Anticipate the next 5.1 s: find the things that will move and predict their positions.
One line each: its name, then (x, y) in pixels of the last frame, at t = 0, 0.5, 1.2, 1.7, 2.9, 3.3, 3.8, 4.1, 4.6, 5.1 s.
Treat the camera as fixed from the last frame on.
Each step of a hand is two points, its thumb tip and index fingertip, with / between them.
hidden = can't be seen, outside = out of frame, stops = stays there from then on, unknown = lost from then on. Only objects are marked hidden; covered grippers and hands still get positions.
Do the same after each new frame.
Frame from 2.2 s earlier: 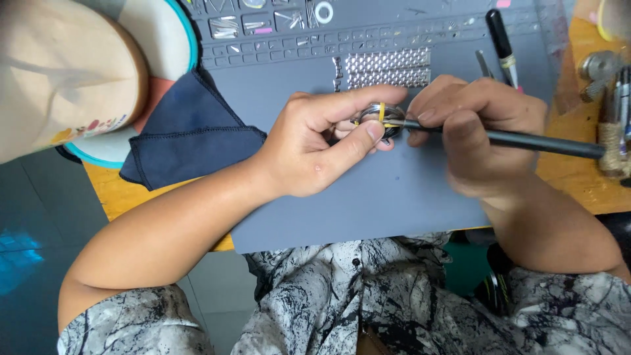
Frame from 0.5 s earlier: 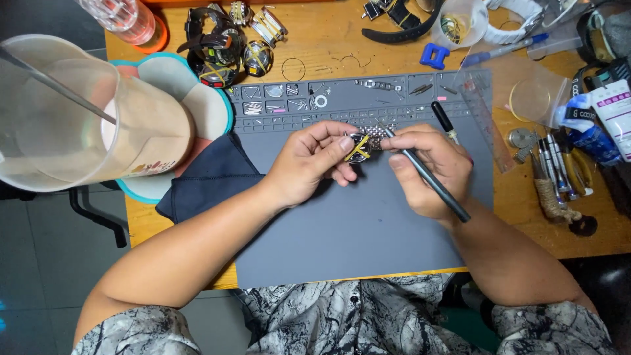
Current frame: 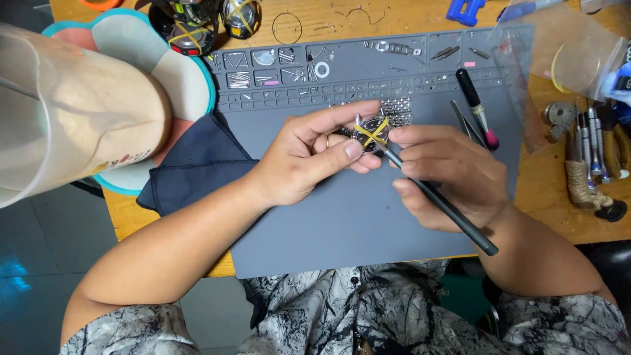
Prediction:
silver watch case with black dial: (372, 134) (375, 142) (372, 144) (370, 146) (371, 152) (373, 160) (375, 157) (376, 158) (362, 133) (362, 131)
black pen-shaped tool: (436, 197) (445, 198) (450, 205) (453, 200) (463, 156) (456, 144) (455, 142) (457, 146) (502, 147) (401, 161)
yellow rubber band: (372, 135) (374, 142) (372, 145) (370, 148) (370, 155) (376, 169) (379, 168) (377, 170) (365, 142) (362, 140)
left hand: (359, 150)/(373, 109) (356, 153)/(378, 114) (354, 154)/(378, 115) (355, 152)/(379, 118) (360, 153)/(383, 128) (369, 163)/(383, 160) (369, 161)/(371, 165) (361, 157)/(368, 164) (348, 133)/(352, 142) (348, 133)/(351, 144)
right hand: (398, 173)/(402, 166) (406, 184)/(410, 168) (409, 189)/(415, 173) (410, 185)/(411, 170) (422, 159)/(412, 155) (428, 146)/(416, 154) (426, 143)/(414, 152) (424, 150)/(412, 155) (529, 117)/(459, 135) (371, 171)/(389, 141)

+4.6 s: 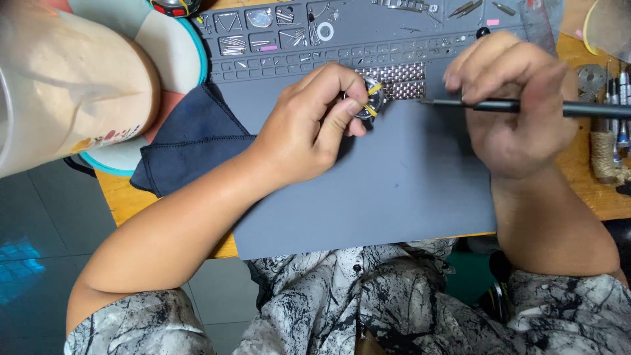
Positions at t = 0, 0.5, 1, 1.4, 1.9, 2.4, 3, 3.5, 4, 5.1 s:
silver watch case with black dial: (367, 99) (366, 96) (380, 108) (377, 110) (377, 111) (377, 112) (369, 106) (370, 107) (380, 118) (379, 125)
black pen-shaped tool: (525, 106) (403, 131) stops
yellow rubber band: (370, 108) (367, 107) (383, 104) (378, 111) (378, 114) (378, 113) (371, 107) (370, 109) (379, 128) (379, 131)
left hand: (351, 99)/(355, 109) (351, 99)/(355, 112) (368, 115)/(371, 124) (373, 123)/(380, 101) (376, 127)/(378, 135) (375, 123)/(359, 144) (370, 118)/(347, 138) (368, 124)/(358, 134) (382, 135)/(379, 95) (376, 139)/(379, 88)
right hand: (560, 69)/(475, 97) (376, 144)/(396, 109) (376, 121)/(385, 121) (388, 118)/(398, 123) (390, 121)/(403, 123) (396, 117)/(403, 121) (391, 110)/(396, 131) (380, 133)/(392, 147) (383, 147)/(409, 152) (400, 162)/(412, 143)

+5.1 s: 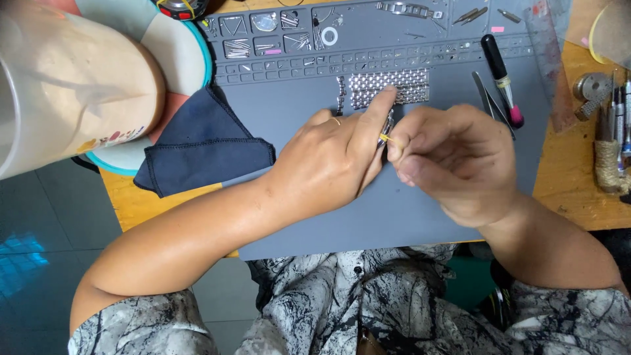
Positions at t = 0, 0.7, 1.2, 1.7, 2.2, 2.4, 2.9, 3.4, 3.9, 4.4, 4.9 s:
silver watch case with black dial: (385, 130) (390, 148) (392, 138) (373, 112) (394, 146) (388, 136) (373, 123) (375, 129) (377, 127) (385, 132) (385, 128)
yellow rubber band: (386, 138) (396, 141) (400, 129) (388, 122) (397, 143) (399, 133) (397, 127) (404, 137) (394, 126) (405, 131) (395, 128)
left hand: (383, 144)/(387, 94) (374, 143)/(398, 104) (378, 147)/(399, 98) (373, 126)/(396, 77) (373, 143)/(418, 116) (393, 163)/(410, 92) (376, 126)/(394, 93) (380, 129)/(400, 105) (378, 129)/(396, 99) (384, 133)/(398, 119) (387, 139)/(397, 109)
right hand: (407, 169)/(419, 151) (419, 126)/(447, 112) (417, 124)/(452, 100) (412, 125)/(432, 114) (421, 130)/(444, 117) (421, 128)/(443, 119) (419, 135)/(427, 137) (420, 152)/(450, 159) (407, 142)/(417, 148) (395, 146)/(419, 111) (405, 122)/(414, 119)

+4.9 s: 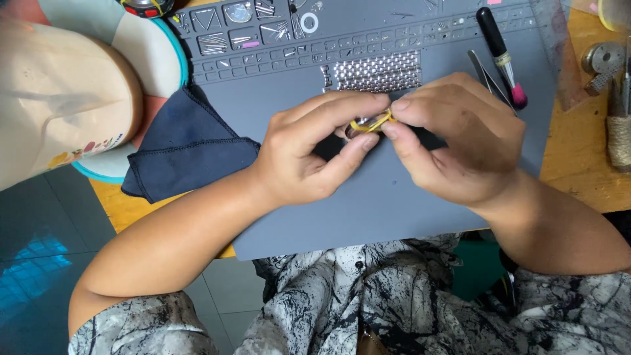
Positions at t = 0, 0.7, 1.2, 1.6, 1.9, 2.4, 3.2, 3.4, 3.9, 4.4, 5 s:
silver watch case with black dial: (368, 123) (360, 109) (361, 113) (359, 105) (372, 120) (383, 95) (382, 107) (383, 106) (379, 111) (382, 121) (385, 121)
yellow rubber band: (380, 122) (387, 110) (392, 111) (388, 102) (393, 108) (387, 99) (384, 109) (385, 108) (375, 120) (378, 132) (385, 124)
left hand: (371, 135)/(379, 103) (352, 105)/(368, 85) (351, 103)/(372, 87) (350, 97)/(367, 78) (364, 116)/(377, 96) (363, 119)/(375, 87) (374, 130)/(379, 87) (375, 131)/(377, 87) (373, 138)/(371, 97) (376, 149)/(371, 107) (371, 144)/(378, 105)
right hand: (390, 115)/(399, 111) (419, 114)/(417, 110) (425, 105)/(430, 100) (423, 108)/(420, 102) (417, 95)/(408, 99) (399, 96)/(399, 87) (399, 100)/(406, 100) (399, 104)/(402, 104) (388, 115)/(392, 120) (388, 137)/(396, 129) (401, 113)/(410, 112)

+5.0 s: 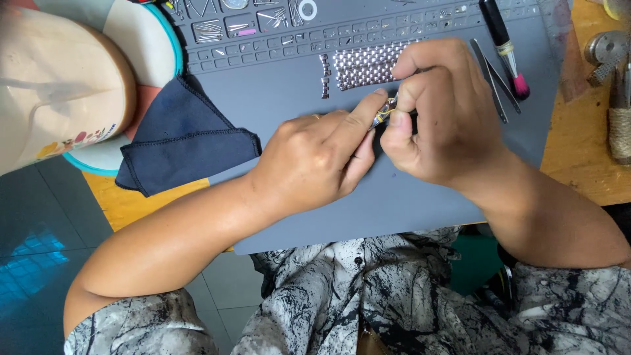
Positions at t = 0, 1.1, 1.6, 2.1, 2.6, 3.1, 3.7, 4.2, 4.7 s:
silver watch case with black dial: (385, 111) (382, 114) (361, 78) (360, 75) (371, 93) (372, 96) (366, 90) (371, 89) (375, 102)
yellow rubber band: (385, 114) (396, 103) (384, 94) (364, 75) (373, 93) (375, 96) (370, 91) (372, 92) (377, 100)
left hand: (371, 136)/(379, 96) (362, 124)/(386, 103) (345, 84)/(373, 76) (343, 83)/(366, 69) (359, 100)/(373, 110) (365, 103)/(371, 117) (361, 100)/(377, 94) (366, 113)/(374, 89) (370, 122)/(372, 102)
right hand: (402, 103)/(412, 102) (413, 91)/(415, 98) (411, 98)/(417, 101) (387, 97)/(399, 67) (384, 97)/(389, 92) (392, 93)/(396, 98) (391, 92)/(393, 93) (389, 96)/(397, 97) (397, 102)/(404, 100)

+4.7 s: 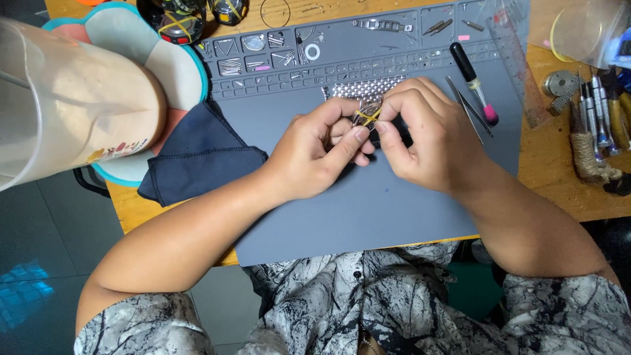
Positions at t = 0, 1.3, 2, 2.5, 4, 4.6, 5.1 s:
silver watch case with black dial: (367, 118) (357, 111) (368, 165) (358, 155) (366, 157) (369, 150) (322, 69)
yellow rubber band: (369, 117) (368, 111) (382, 154) (371, 143) (426, 40) hidden hidden
left hand: (363, 134)/(365, 119) (346, 109)/(366, 101) (361, 165)/(374, 173) (352, 150)/(359, 162) (360, 156)/(370, 163) (360, 146)/(362, 159) (311, 77)/(319, 89)
right hand: (385, 119)/(390, 117) (396, 128)/(396, 128) (409, 130)/(405, 130) (408, 125)/(383, 130) (425, 46)/(424, 44) unknown

